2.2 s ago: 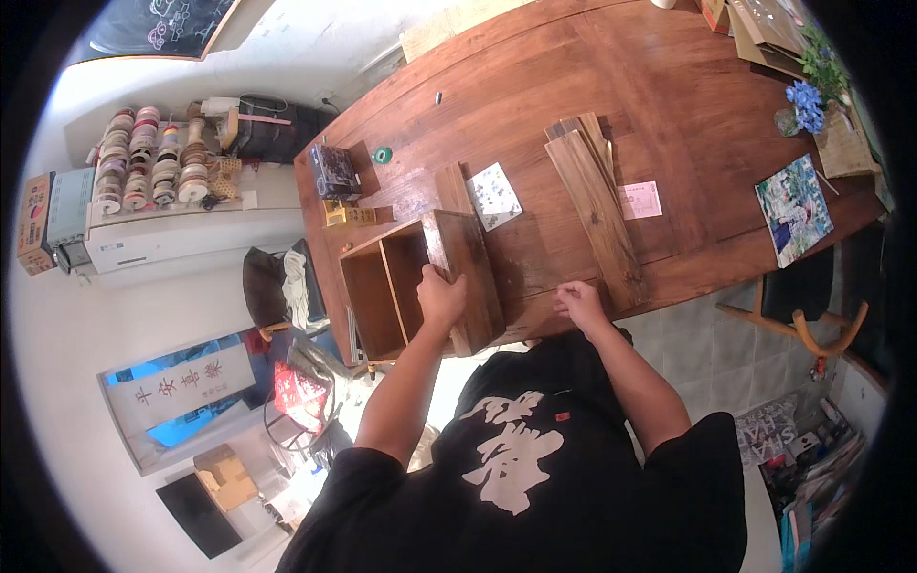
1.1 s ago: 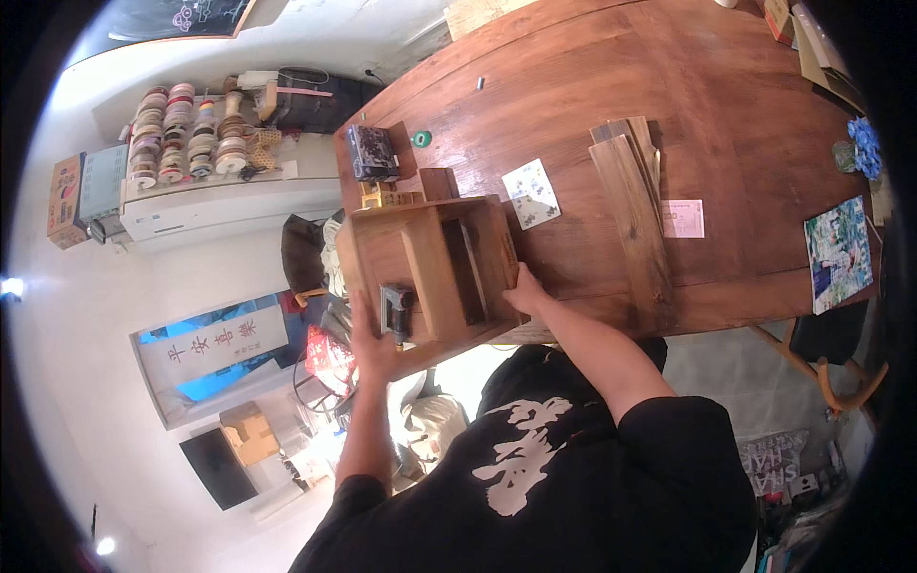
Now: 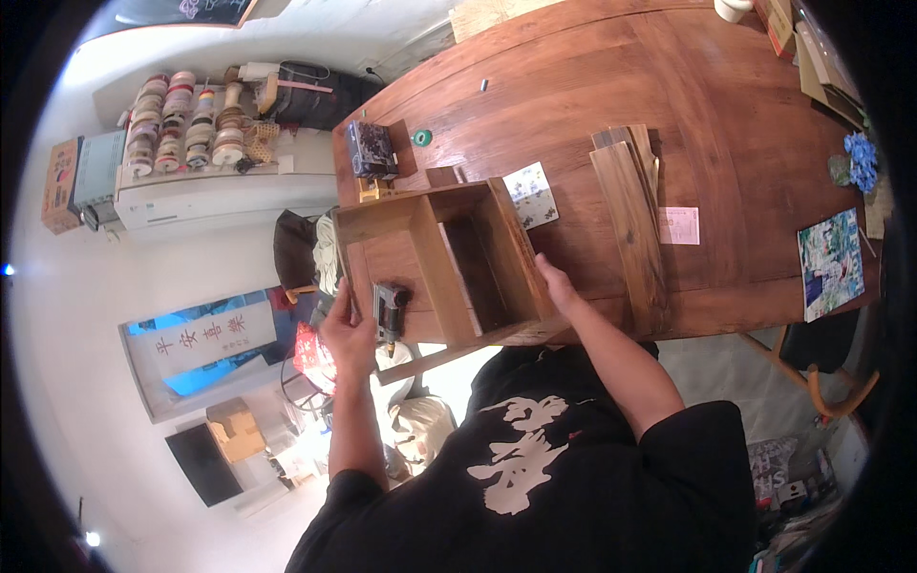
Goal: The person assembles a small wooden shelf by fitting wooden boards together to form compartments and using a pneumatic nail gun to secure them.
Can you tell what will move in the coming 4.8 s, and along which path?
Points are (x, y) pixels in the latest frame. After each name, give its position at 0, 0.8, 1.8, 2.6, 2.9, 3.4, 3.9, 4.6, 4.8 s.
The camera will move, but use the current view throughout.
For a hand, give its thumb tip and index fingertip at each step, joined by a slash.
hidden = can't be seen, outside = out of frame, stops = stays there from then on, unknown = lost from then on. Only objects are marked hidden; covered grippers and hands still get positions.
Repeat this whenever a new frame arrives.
wooden shelf frame with divider and dark back board: (447, 275) (472, 284) (396, 321) (371, 337) (398, 296) (469, 258) (428, 253) (446, 252) (438, 253)
gray pneumatic nail gun: (388, 311) (388, 311) (388, 311) (388, 311) (388, 311) (388, 311) (394, 308) (343, 325) (345, 320)
left hand: (369, 315)/(348, 279) (470, 293)/(471, 279) (393, 345)/(402, 319) (384, 360)/(396, 334) (409, 332)/(430, 313) (471, 310)/(478, 301) (420, 312)/(401, 300) (358, 342)/(356, 328) (359, 336)/(356, 320)
right hand: (538, 253)/(520, 262) (450, 323)/(464, 261) (392, 349)/(407, 271) (373, 397)/(354, 315) (411, 381)/(363, 324) (467, 337)/(431, 291) (443, 319)/(416, 273) (466, 236)/(471, 196) (459, 242)/(466, 200)

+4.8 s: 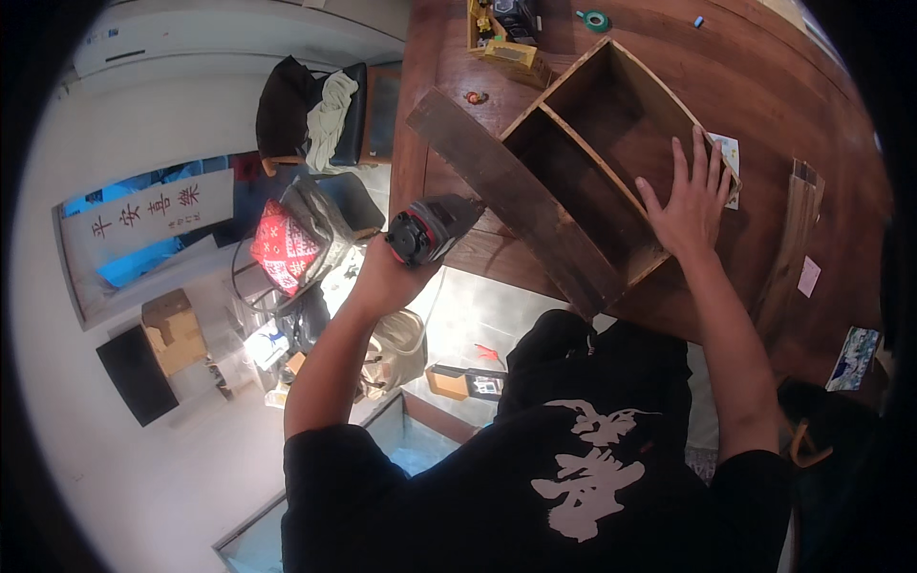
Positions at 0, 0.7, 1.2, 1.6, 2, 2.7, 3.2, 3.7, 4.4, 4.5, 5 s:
gray pneumatic nail gun: (430, 231) (431, 227) (429, 225) (427, 226) (430, 224) (434, 222) (430, 237) (435, 234) (433, 235) (409, 239) (419, 221)
left hand: (436, 260)/(436, 232) (435, 253)/(435, 233) (433, 253)/(437, 228) (433, 252)/(431, 235) (441, 251)/(437, 234) (439, 246)/(437, 224) (434, 269)/(441, 233) (443, 261)/(442, 236) (437, 262)/(439, 238) (422, 263)/(421, 237) (445, 230)/(407, 207)
right hand: (644, 179)/(681, 137) (603, 184)/(610, 185) (603, 187)/(606, 185) (607, 190)/(605, 183) (609, 194)/(606, 185) (608, 193)/(604, 184) (607, 191)/(601, 178) (607, 191)/(601, 179) (606, 190)/(602, 180) (604, 189)/(602, 180) (544, 270)/(586, 204)

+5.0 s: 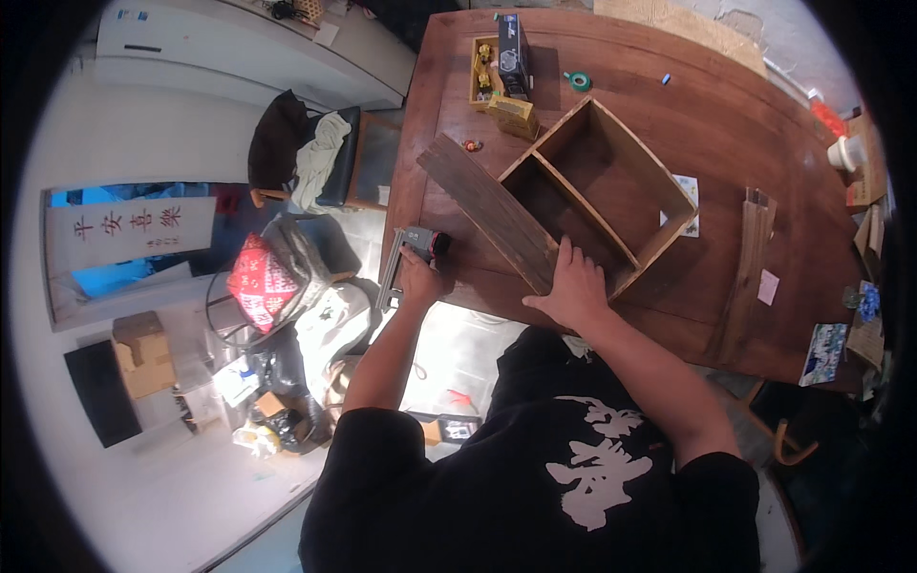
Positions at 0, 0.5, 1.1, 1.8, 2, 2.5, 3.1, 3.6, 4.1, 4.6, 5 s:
wooden shelf frame with divider and dark back board: (585, 205) (588, 223) (611, 254) (612, 263) stops
brown knotted wooden plank: (745, 282) (745, 282) (745, 282) (745, 282) (742, 272) (712, 299) (589, 275) (589, 272) (590, 273) (582, 273) (585, 281)
left hand: (434, 268)/(400, 244) (463, 254)/(435, 233) (523, 285)/(521, 268) (492, 323)/(470, 315) (515, 332)/(486, 315) (591, 296)/(556, 261) (491, 230)/(478, 213) (497, 236)/(488, 209) (495, 242)/(483, 210) (488, 244)/(473, 210) (519, 269)/(508, 229)
right hand: (534, 297)/(570, 239) (582, 308)/(611, 251) (611, 354)/(619, 303) (710, 330)/(748, 320) (706, 330)/(740, 318) (724, 362)/(748, 314) (675, 285)/(675, 283) (672, 302)/(671, 295) (669, 307)/(669, 299) stops

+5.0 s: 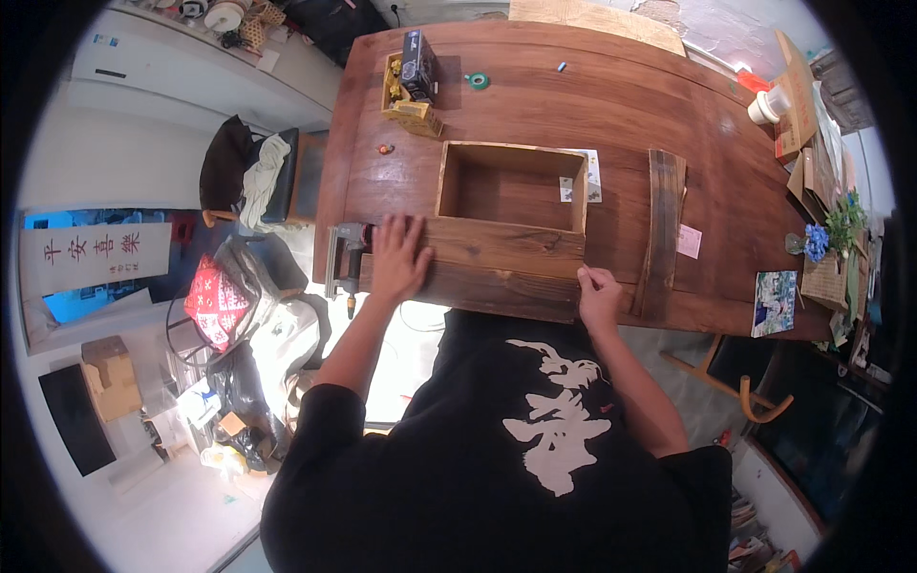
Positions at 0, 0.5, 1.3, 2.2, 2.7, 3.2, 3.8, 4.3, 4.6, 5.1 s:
wooden shelf frame with divider and dark back board: (507, 231) (507, 231) (507, 231) (510, 224) (525, 184) (491, 240) (464, 251) (491, 250) (495, 249) (455, 248)
brown knotted wooden plank: (484, 248) (491, 246) (497, 244) (488, 244) (546, 205) (518, 221) (479, 237) (518, 231) (527, 232) (480, 228)
left hand: (428, 248)/(413, 213) (436, 251)/(416, 212) (468, 223)/(448, 185) (481, 152)/(471, 147) (438, 179)/(426, 185) (481, 312)/(481, 322) (408, 249)/(395, 241) (425, 226)/(420, 220) stops
right hand: (581, 270)/(582, 265) (582, 275)/(583, 270) (576, 285)/(585, 283) (506, 301)/(496, 307) (572, 200)/(603, 195) (511, 197)/(513, 152) (559, 205)/(579, 162) (618, 241)/(619, 243) (623, 244)/(628, 246) (497, 261)/(487, 191)

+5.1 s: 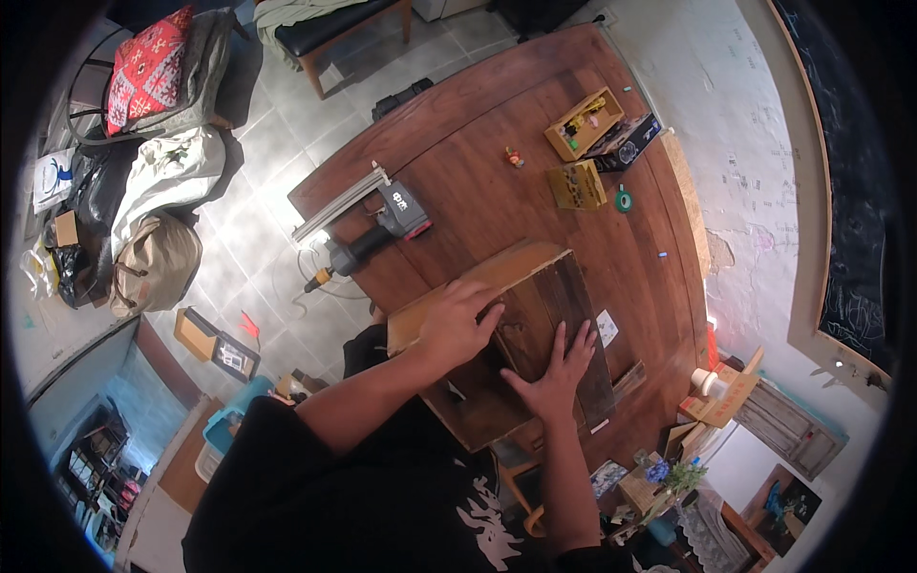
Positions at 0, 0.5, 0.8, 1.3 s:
left hand: (499, 306)/(496, 291) (516, 303)/(510, 286) (509, 301)/(504, 279) (370, 251)/(350, 217)

